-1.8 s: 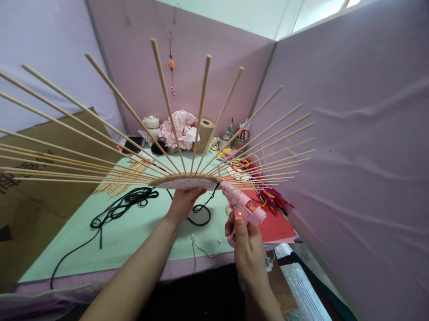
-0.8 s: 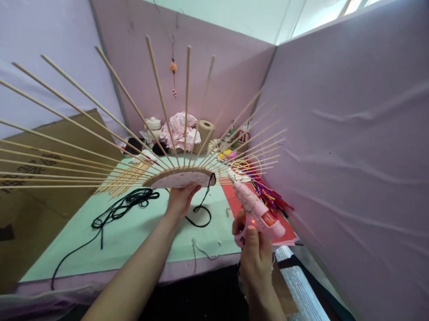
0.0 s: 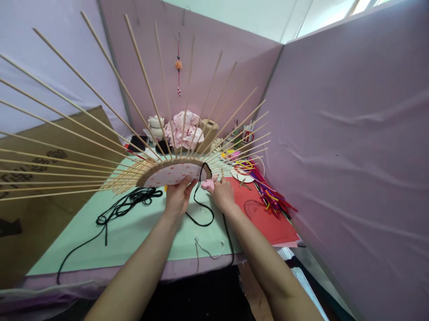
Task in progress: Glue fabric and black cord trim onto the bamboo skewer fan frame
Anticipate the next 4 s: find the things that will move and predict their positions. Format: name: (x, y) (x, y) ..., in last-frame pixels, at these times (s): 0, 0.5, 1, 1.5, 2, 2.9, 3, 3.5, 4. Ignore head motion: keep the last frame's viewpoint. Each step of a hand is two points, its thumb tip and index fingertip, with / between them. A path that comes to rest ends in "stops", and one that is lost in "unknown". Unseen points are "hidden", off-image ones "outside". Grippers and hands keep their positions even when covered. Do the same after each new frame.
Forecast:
bamboo skewer fan frame with pink fabric base: (176, 173) (177, 173) (186, 176) (195, 180) (195, 186) (198, 188) (199, 188) stops
black cord: (196, 194) (197, 193) (215, 158) (189, 157) (186, 166) (191, 167) (192, 167) (194, 167) (199, 169)
left hand: (191, 176)/(184, 172) (193, 176)/(187, 174) (201, 181)/(194, 179) (201, 182)/(198, 182) (204, 189)/(209, 185) (208, 192)/(210, 188) (209, 193)/(210, 188) (210, 193)/(210, 189) (212, 195)/(213, 193)
right hand: (210, 187)/(216, 181) (193, 194)/(196, 194) (212, 146)/(214, 143) (201, 137)/(196, 138) (217, 185)/(215, 173) (215, 180)/(216, 173) (215, 179)/(216, 174) (222, 182)/(228, 171) (219, 182)/(221, 169)

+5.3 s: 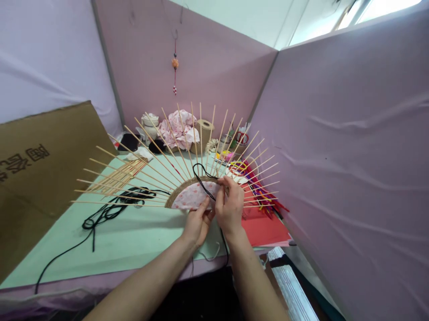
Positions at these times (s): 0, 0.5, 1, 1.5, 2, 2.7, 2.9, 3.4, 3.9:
bamboo skewer fan frame with pink fabric base: (198, 193) (199, 193) (199, 193) (198, 193) (199, 191) (202, 177) (204, 183) (214, 178) (213, 184)
black cord: (198, 169) (199, 169) (199, 169) (198, 170) (195, 170) (184, 157) (187, 161) (201, 181) (204, 195)
left hand: (209, 198)/(209, 194) (209, 198)/(210, 196) (209, 198)/(210, 194) (209, 198)/(210, 195) (208, 197)/(208, 194) (200, 182)/(199, 181) (204, 187)/(205, 185) (200, 188)/(199, 185) (214, 167)/(214, 168)
right hand: (224, 188)/(223, 176) (219, 188)/(220, 174) (223, 188)/(226, 177) (220, 188)/(224, 175) (228, 192)/(239, 180) (219, 201)/(225, 194) (217, 190)/(216, 185) (224, 185)/(224, 181) (219, 190)/(222, 181)

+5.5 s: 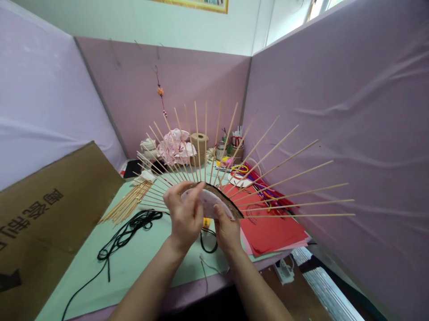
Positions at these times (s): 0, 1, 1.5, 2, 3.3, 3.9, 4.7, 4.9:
bamboo skewer fan frame with pink fabric base: (210, 199) (211, 198) hidden hidden (211, 181) (195, 185) (183, 183) (184, 183)
black cord: (202, 232) (201, 230) (204, 245) (204, 244) (207, 195) (197, 198) (187, 196) (188, 196)
left hand: (198, 198)/(204, 183) (195, 196)/(201, 181) (210, 202)/(221, 191) (209, 201)/(220, 188) (195, 192)/(192, 191) (191, 192)/(188, 195) (179, 190)/(178, 185) (178, 191)/(177, 184)

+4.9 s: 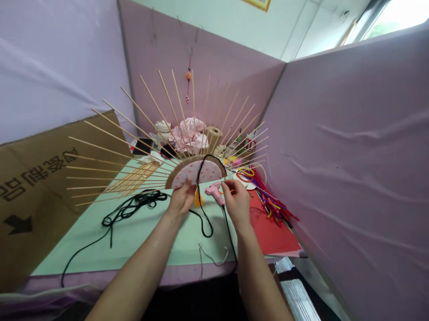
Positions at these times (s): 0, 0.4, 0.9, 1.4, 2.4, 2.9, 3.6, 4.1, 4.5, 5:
bamboo skewer fan frame with pink fabric base: (197, 171) (193, 175) (197, 176) (199, 175) (196, 174) (205, 181) stops
pink hot glue gun: (214, 191) (214, 191) (214, 191) (214, 191) (252, 193) (258, 197) (254, 195) stops
black cord: (198, 185) (201, 186) (210, 185) (207, 188) (203, 188) (215, 191) stops
left hand: (191, 177)/(189, 171) (198, 182)/(198, 173) (198, 182)/(195, 176) (196, 181)/(190, 175) (193, 180)/(187, 175) (203, 188)/(198, 175) (206, 190)/(201, 181) stops
right hand: (222, 184)/(221, 184) (210, 166)/(211, 169) (222, 171)/(220, 173) (234, 178)/(232, 173) (246, 197)/(240, 198) (251, 203)/(239, 204) (249, 201)/(238, 204) (248, 201)/(238, 205) (248, 201)/(238, 207) (246, 202)/(236, 201)

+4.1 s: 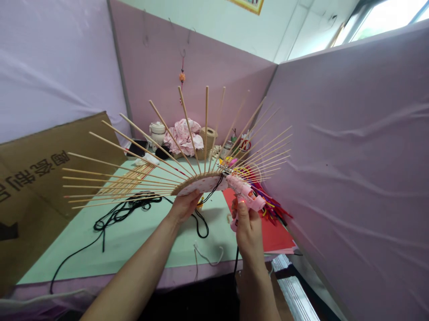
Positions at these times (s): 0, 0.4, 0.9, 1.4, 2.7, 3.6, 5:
bamboo skewer fan frame with pink fabric base: (200, 183) (201, 183) (201, 183) (201, 184) (201, 184) (200, 185) (178, 170)
pink hot glue gun: (245, 193) (245, 194) (243, 195) (240, 194) (237, 196) (228, 201) hidden
black cord: (212, 192) (212, 192) (212, 192) (213, 193) (212, 194) (208, 199) (197, 194)
left hand: (201, 190)/(196, 182) (200, 190)/(196, 182) (201, 190)/(197, 182) (200, 190)/(197, 182) (201, 190)/(198, 181) (202, 190)/(201, 181) (180, 176)/(174, 170)
right hand: (241, 200)/(232, 205) (241, 200)/(232, 206) (239, 201)/(230, 200) (237, 202)/(230, 207) (233, 204)/(225, 205) (223, 210)/(218, 208) (180, 176)/(180, 174)

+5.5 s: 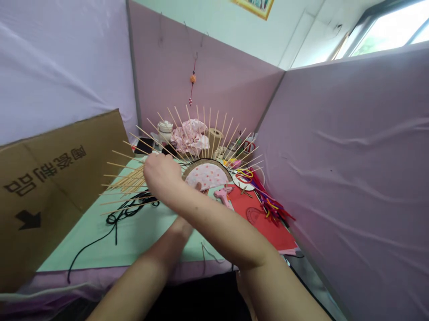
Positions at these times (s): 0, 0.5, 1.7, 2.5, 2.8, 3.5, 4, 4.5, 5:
bamboo skewer fan frame with pink fabric base: (206, 175) hidden (209, 180) (212, 183) stops
black cord: (184, 169) (178, 174) (184, 176) (186, 178) stops
right hand: (149, 167)/(150, 166) (202, 172)/(198, 169) (224, 160)/(218, 157) (222, 168)/(217, 166) (222, 167)/(217, 164) (220, 172)/(215, 169) (218, 174)/(214, 170) (221, 172)/(218, 164) (221, 174)/(216, 164)

